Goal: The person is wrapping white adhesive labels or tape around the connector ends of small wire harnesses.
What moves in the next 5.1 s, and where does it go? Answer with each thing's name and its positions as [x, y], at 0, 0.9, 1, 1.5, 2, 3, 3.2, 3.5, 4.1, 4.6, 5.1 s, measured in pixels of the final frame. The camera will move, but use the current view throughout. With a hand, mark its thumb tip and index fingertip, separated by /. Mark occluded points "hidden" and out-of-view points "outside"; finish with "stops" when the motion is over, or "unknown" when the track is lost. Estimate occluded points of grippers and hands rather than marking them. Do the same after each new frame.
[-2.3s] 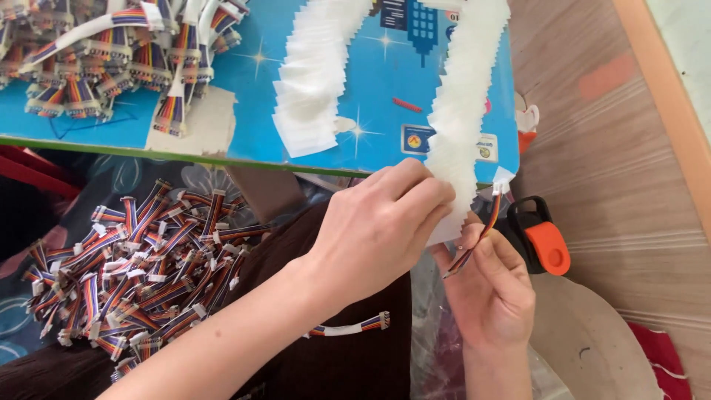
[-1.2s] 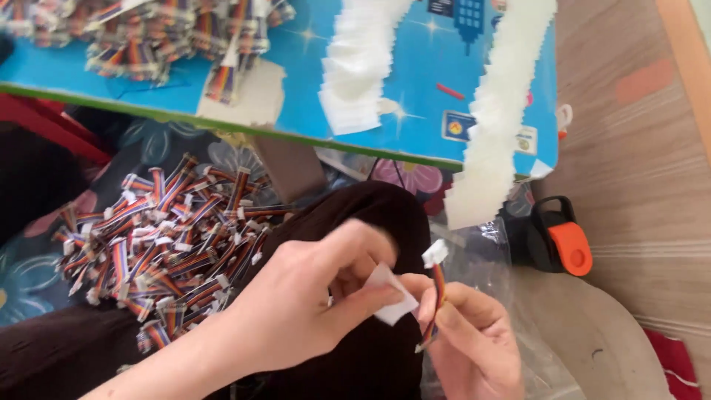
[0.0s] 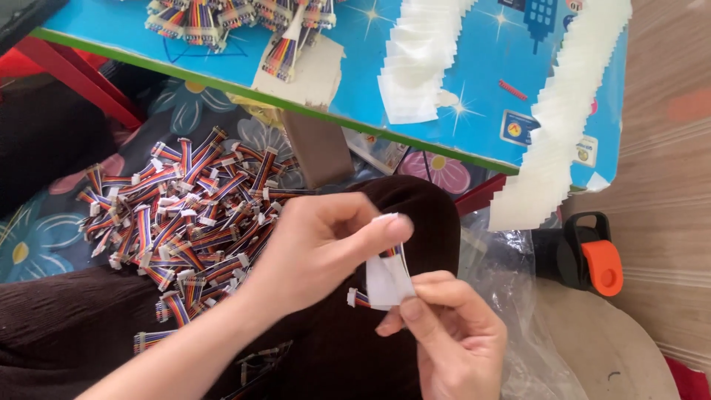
multicolored wire harness: [400, 272] [368, 311] [368, 312] [350, 316] [357, 318] [372, 297] [386, 291] stops
white adhesive label: [387, 280] [371, 306] [371, 307] [355, 316] [359, 319] [377, 296] [380, 295] stops
multicolored wire harness: hidden hidden hidden hidden hidden hidden [152, 239] [262, 289] [322, 292] [354, 300] [576, 227]
left hand: [397, 229]/[383, 255] [343, 329]/[353, 323] [346, 329]/[341, 328] [328, 320]/[331, 316] [337, 324]/[322, 320] [188, 224]/[187, 201] [155, 259]/[187, 246] [235, 267]/[254, 246] [312, 305]/[329, 293] [355, 307]/[362, 308] [544, 204]/[562, 195]
right hand: [412, 309]/[412, 295] [372, 326]/[382, 310] [375, 326]/[364, 306] [361, 340]/[361, 320] [359, 327]/[356, 316] [376, 295]/[380, 275] [325, 305]/[314, 281] [273, 314]/[249, 318] [329, 331]/[303, 339] [359, 330]/[336, 344] [568, 243]/[554, 241]

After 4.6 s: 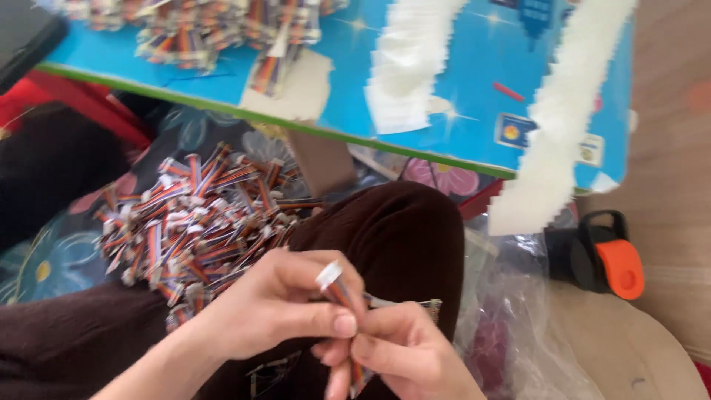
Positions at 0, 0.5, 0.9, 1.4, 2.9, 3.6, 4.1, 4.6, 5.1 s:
multicolored wire harness: [350, 317] [573, 240] [572, 229] [583, 254] [401, 263] [389, 318] [357, 317] [339, 331] [355, 306]
white adhesive label: hidden [541, 226] [550, 218] [526, 302] [398, 272] [376, 301] [359, 314] [339, 331] [359, 305]
left hand: [349, 325]/[357, 325] [542, 218]/[559, 208] [546, 198]/[545, 192] [516, 321]/[522, 316] [411, 239]/[400, 259] [352, 336]/[314, 328] [322, 318]/[321, 316] [331, 346]/[319, 335] [313, 304]/[328, 311]
right hand: [356, 346]/[334, 360] [572, 256]/[557, 254] [578, 246]/[565, 231] [585, 293]/[576, 273] [419, 317]/[423, 296] [386, 333]/[405, 327] [367, 346]/[361, 315] [356, 340]/[354, 332] [384, 313]/[378, 305]

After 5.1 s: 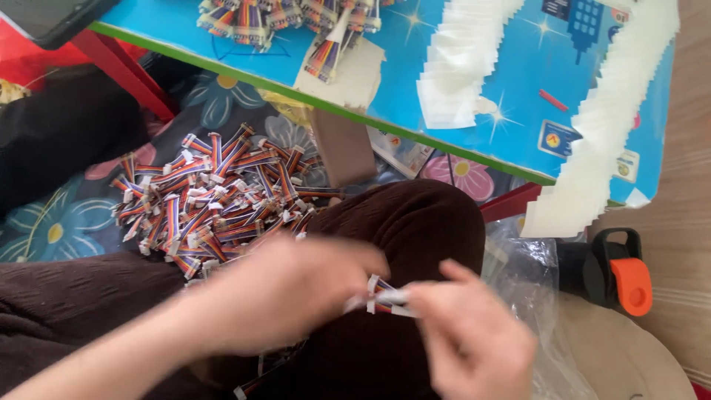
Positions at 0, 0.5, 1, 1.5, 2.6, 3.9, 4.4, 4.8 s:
multicolored wire harness: [387, 298] [435, 263] stops
white adhesive label: [390, 297] [438, 265] [443, 270] stops
multicolored wire harness: hidden hidden [340, 277] [411, 289] [484, 281] [504, 280] stops
left hand: [353, 292]/[365, 300] [281, 218]/[276, 225] [336, 251]/[356, 234] [416, 319]/[414, 311] [497, 88]/[485, 78] [472, 125]/[497, 76] [508, 81]/[499, 82] [517, 81]/[479, 95]
right hand: [417, 307]/[414, 298] [443, 283]/[446, 272] [344, 301]/[313, 300] [406, 319]/[382, 329] [485, 306]/[464, 293] [500, 305]/[474, 282] stops

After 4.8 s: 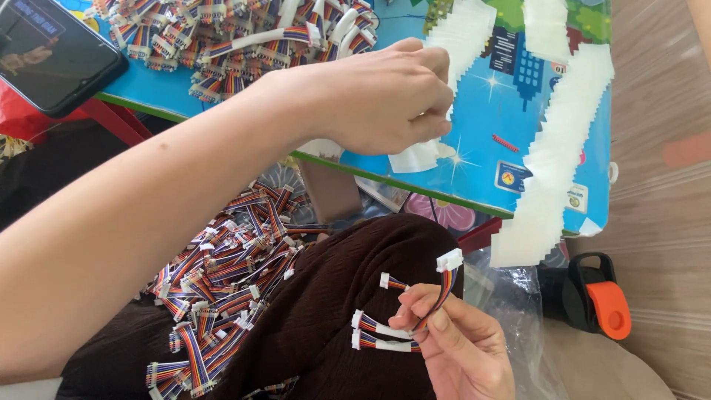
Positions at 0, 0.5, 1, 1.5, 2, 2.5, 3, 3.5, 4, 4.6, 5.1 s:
multicolored wire harness: [443, 293] [448, 291] [399, 308] [369, 289] [360, 295] [335, 325] [345, 338] [324, 352] [320, 352] [358, 314] [372, 329]
white adhesive label: [413, 159] [404, 177] [303, 290] [342, 328] [335, 307] [321, 307] [327, 337] [318, 355] [313, 354] [364, 313] [371, 324]
left hand: [436, 123]/[409, 134] [392, 168]/[422, 157] [308, 322]/[345, 198] [329, 341]/[321, 352] [341, 328]/[324, 346] [262, 302]/[307, 367] [295, 368]/[267, 365] [276, 364]/[277, 364] [280, 363]/[276, 360] [238, 346]/[239, 322] [177, 394]/[186, 383]
right hand: [440, 321]/[418, 305] [442, 316]/[421, 301] [384, 337]/[357, 337] [353, 332]/[346, 307] [356, 338]/[340, 318] [339, 345]/[345, 339] [332, 357]/[335, 310] [318, 377]/[316, 358] [310, 364]/[306, 350] [364, 327]/[354, 315] [332, 361]/[325, 349]

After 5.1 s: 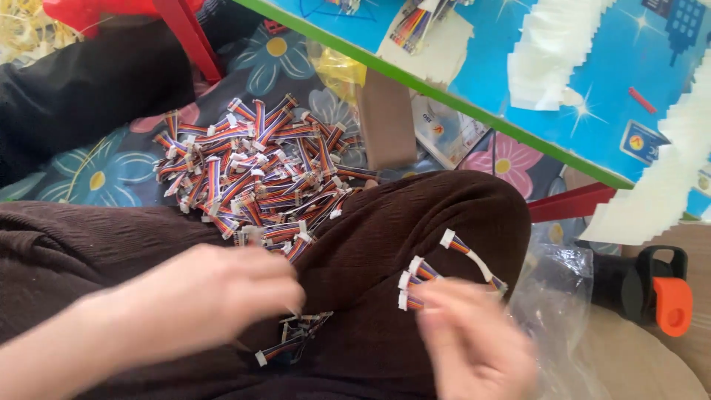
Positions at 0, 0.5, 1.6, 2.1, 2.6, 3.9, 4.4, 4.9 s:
multicolored wire harness: hidden [387, 287] [677, 260] [705, 262] [703, 263] [697, 257] outside [572, 303]
white adhesive label: hidden hidden hidden [689, 230] [681, 254] [676, 246] [688, 253] [579, 308]
left hand: [264, 314]/[275, 306] [383, 320]/[365, 292] [688, 213]/outside [695, 208]/outside [698, 206]/outside [710, 211]/outside [678, 234]/[691, 232] [577, 303]/[577, 292]
right hand: [424, 316]/[419, 302] [400, 315]/[376, 297] [667, 273]/[656, 281] [691, 272]/[684, 263] [688, 280]/[679, 275] [685, 269]/[679, 260] [680, 277]/[680, 266] [590, 332]/[563, 305]

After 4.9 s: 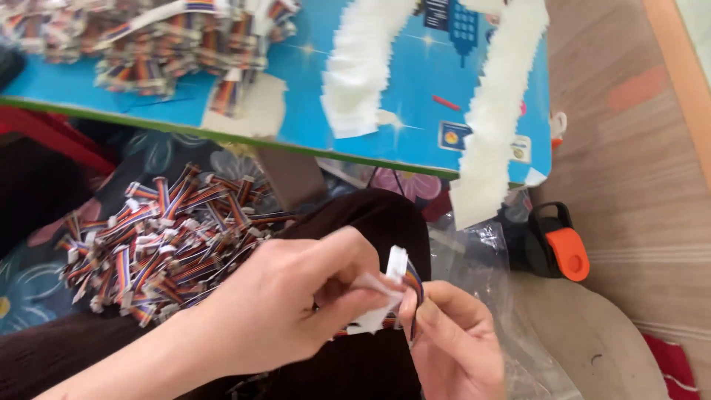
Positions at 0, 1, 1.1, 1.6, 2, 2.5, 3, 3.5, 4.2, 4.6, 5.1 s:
multicolored wire harness: [414, 289] [306, 279] [295, 281] [316, 292] [257, 346] [269, 344] [235, 342] [249, 345] [265, 351] [248, 335] [248, 337]
white adhesive label: [377, 302] [291, 299] [281, 307] [303, 298] [265, 316] [258, 339] [246, 342] [248, 346] [257, 353] [256, 339] [255, 342]
left hand: [377, 298]/[370, 289] [299, 311]/[282, 324] [302, 304]/[293, 304] [232, 325]/[246, 385] [222, 387]/[246, 365] [220, 378]/[212, 372] [214, 359]/[210, 352] [219, 360]/[212, 352] [226, 364]/[232, 354] [218, 340]/[227, 326] [200, 341]/[208, 334]
right hand: [433, 311]/[409, 294] [326, 319]/[321, 303] [322, 324]/[317, 306] [334, 324]/[338, 312] [278, 359]/[282, 351] [276, 362]/[275, 344] [271, 351]/[263, 335] [277, 353]/[263, 341] [283, 363]/[280, 349] [274, 359]/[268, 338] [283, 360]/[274, 351]

